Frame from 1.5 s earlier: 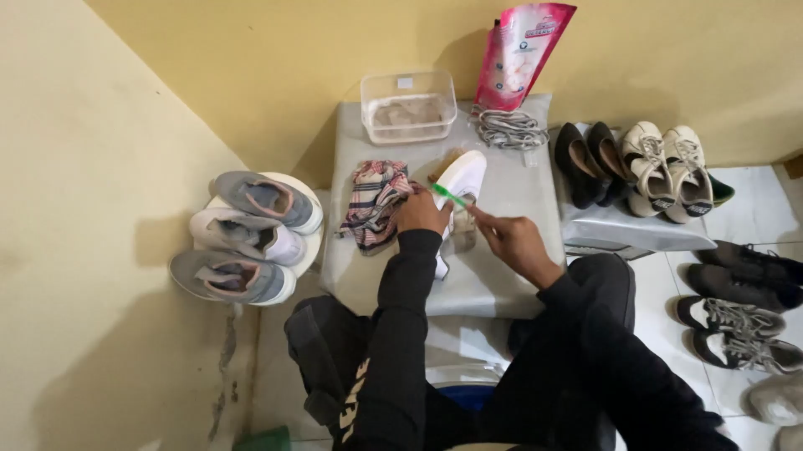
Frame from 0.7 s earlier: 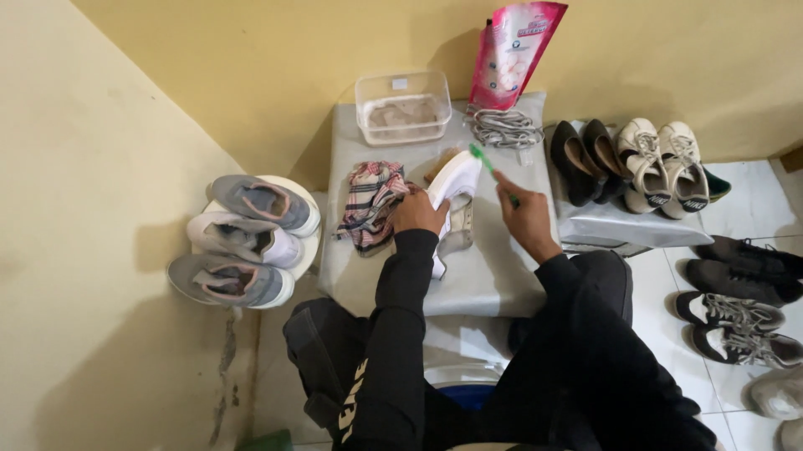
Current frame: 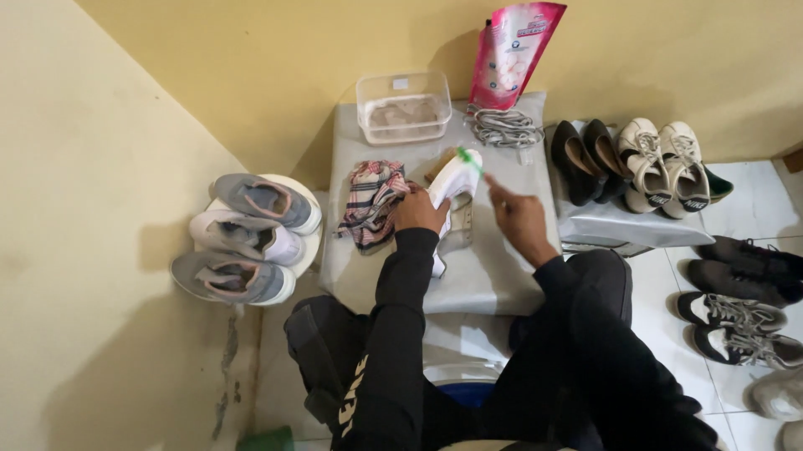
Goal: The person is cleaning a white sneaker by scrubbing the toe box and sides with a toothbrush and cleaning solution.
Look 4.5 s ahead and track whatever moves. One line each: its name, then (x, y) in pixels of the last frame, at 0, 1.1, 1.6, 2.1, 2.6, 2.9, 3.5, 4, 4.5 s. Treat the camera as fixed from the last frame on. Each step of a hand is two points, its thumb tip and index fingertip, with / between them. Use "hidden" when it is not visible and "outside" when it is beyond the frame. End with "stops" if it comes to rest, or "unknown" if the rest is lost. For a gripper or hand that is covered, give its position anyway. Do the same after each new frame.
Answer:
green toothbrush: (481, 170) (451, 204) (477, 175) (492, 168) (491, 170) (468, 183) (476, 172) (479, 175) (470, 177)
right hand: (495, 194)/(484, 178) (473, 228)/(461, 212) (490, 199)/(479, 184) (504, 191)/(494, 173) (505, 195)/(494, 178) (485, 210)/(475, 194) (489, 200)/(478, 179) (489, 203)/(481, 184) (483, 203)/(474, 184)

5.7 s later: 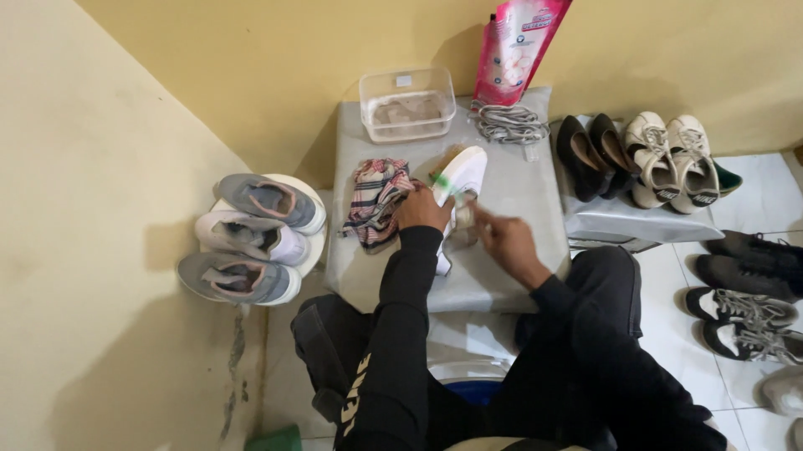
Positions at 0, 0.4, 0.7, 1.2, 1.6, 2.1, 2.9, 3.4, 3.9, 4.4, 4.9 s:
green toothbrush: (459, 195) (453, 194) (481, 172) (474, 177) (475, 176) (474, 181) (487, 167) (476, 179) (457, 196) (454, 204) (464, 190)
right hand: (480, 223)/(470, 209) (475, 218)/(463, 199) (494, 202)/(485, 180) (487, 206)/(476, 185) (490, 203)/(479, 183) (491, 210)/(480, 189) (498, 196)/(489, 172) (493, 208)/(481, 187) (477, 221)/(465, 203) (477, 227)/(464, 207) (488, 217)/(475, 198)

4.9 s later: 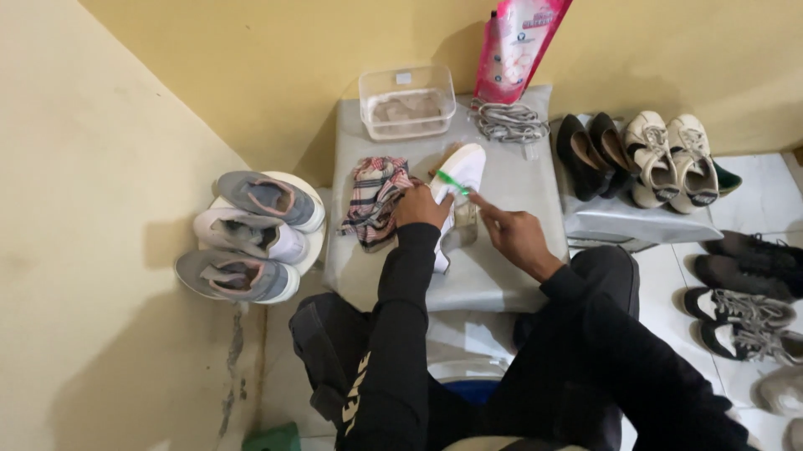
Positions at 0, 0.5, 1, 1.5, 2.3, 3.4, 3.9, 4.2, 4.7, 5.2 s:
green toothbrush: (463, 189) (471, 178) (449, 105) (419, 118) (451, 122) (465, 192) (481, 186) (465, 202) (486, 177) (493, 173)
left hand: (451, 196)/(428, 201) (452, 196)/(429, 202) (453, 197)/(432, 205) (452, 194)/(429, 205) (452, 197)/(429, 204) (457, 217)/(431, 211) (446, 220)/(424, 217) stops
right hand: (486, 216)/(473, 197) (491, 202)/(481, 186) (460, 111)/(469, 107) (426, 108)/(434, 110) (466, 132)/(469, 127) (488, 209)/(479, 195) (505, 207)/(495, 193) (495, 232)/(489, 222) (505, 201)/(497, 187) (509, 197)/(502, 182)

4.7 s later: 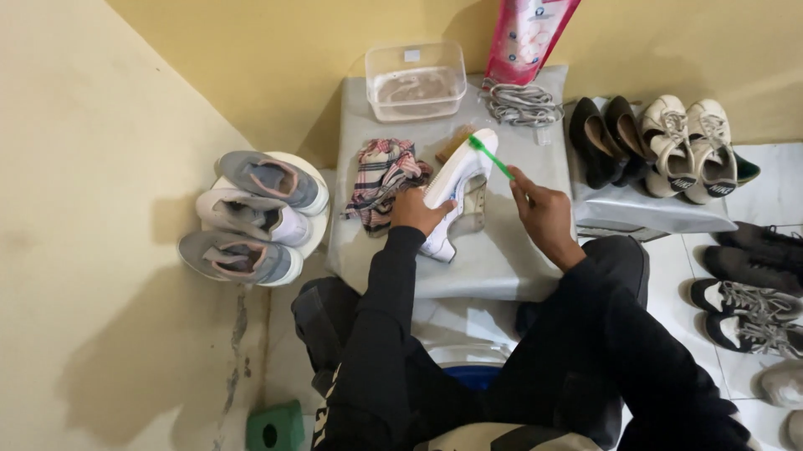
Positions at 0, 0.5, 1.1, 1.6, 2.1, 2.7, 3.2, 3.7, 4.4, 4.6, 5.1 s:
green toothbrush: (497, 162) (505, 157) (485, 166) (450, 200) (456, 203) (476, 182) (475, 187) (476, 177) (486, 148) (463, 178) (488, 158)
left hand: (451, 203)/(430, 201) (452, 203)/(429, 200) (451, 203)/(429, 202) (449, 200)/(436, 202) (447, 203)/(433, 205) (452, 201)/(432, 200) (452, 201)/(431, 202) (452, 201)/(431, 204) (466, 183)/(444, 183) stops
right hand: (516, 187)/(508, 172) (520, 183)/(514, 166) (503, 197)/(497, 181) (478, 221)/(473, 220) (475, 220)/(468, 209) (497, 201)/(492, 191) (491, 206)/(488, 195) (494, 193)/(486, 185) (514, 172)/(494, 152) (492, 203)/(476, 183) (510, 188)/(498, 164)

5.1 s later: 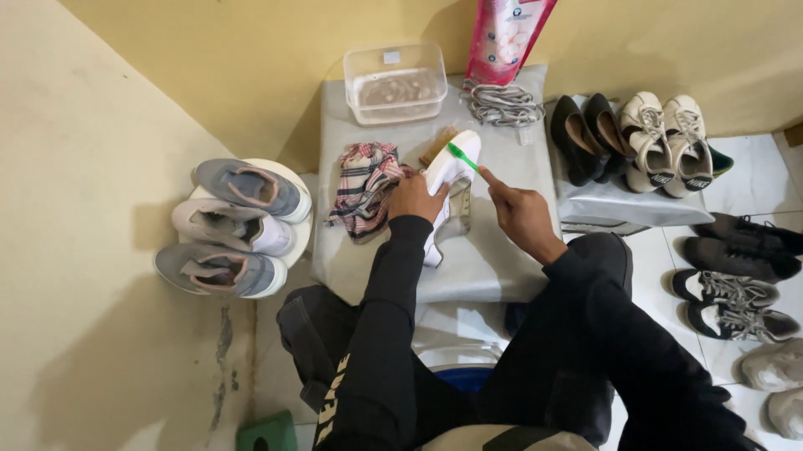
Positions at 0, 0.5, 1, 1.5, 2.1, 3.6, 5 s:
white sneaker: (440, 192) (438, 191) (436, 197) (423, 195) (411, 186) (422, 199) (423, 199)
green toothbrush: (470, 163) (484, 155) (515, 157) (501, 174) (483, 171) (482, 187) (490, 177)
left hand: (448, 184)/(425, 189) (446, 183)/(422, 189) (443, 187)/(419, 159) (429, 185)/(422, 163) (430, 189)/(423, 179) (430, 180)/(420, 168) (431, 179)/(421, 167)
right hand: (494, 192)/(481, 169) (500, 189)/(490, 160) (530, 183)/(527, 177) (517, 192)/(511, 182) (499, 193)/(487, 168) (495, 212)/(487, 198) (502, 204)/(493, 179)

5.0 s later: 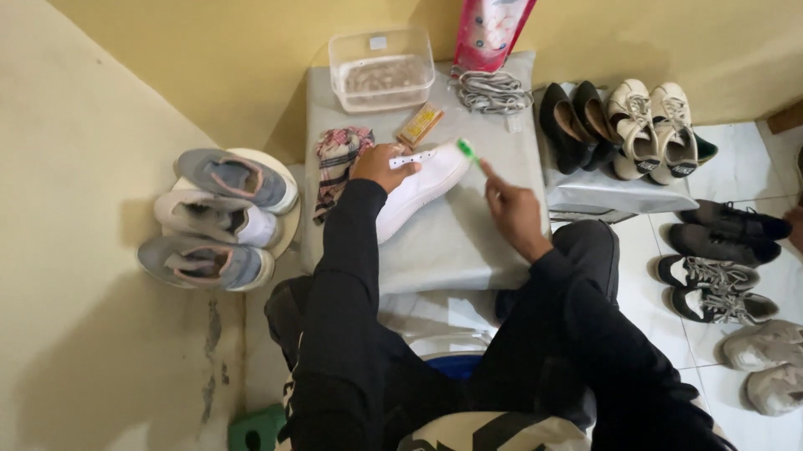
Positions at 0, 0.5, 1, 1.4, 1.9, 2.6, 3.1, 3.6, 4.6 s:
white sneaker: (412, 185) (410, 185) (408, 184) (413, 186) (413, 200) (414, 202) (417, 198) (415, 194) (409, 198)
green toothbrush: (478, 162) (441, 194) (459, 169) (473, 162) (480, 174) (481, 187) (480, 187) (493, 181) (472, 187)
left hand: (419, 165)/(409, 153) (417, 163)/(408, 154) (415, 161)/(406, 154) (418, 166)/(412, 157) (437, 203)/(439, 191) (440, 186)/(432, 196) (429, 181)/(429, 167) (405, 177)/(407, 178) (435, 187)/(431, 183)
right hand: (490, 188)/(481, 163) (459, 218)/(451, 207) (477, 196)/(463, 171) (488, 187)/(474, 160) (493, 200)/(480, 174) (496, 216)/(483, 188) (493, 216)/(482, 188) (503, 210)/(493, 181) (488, 214)/(473, 188)

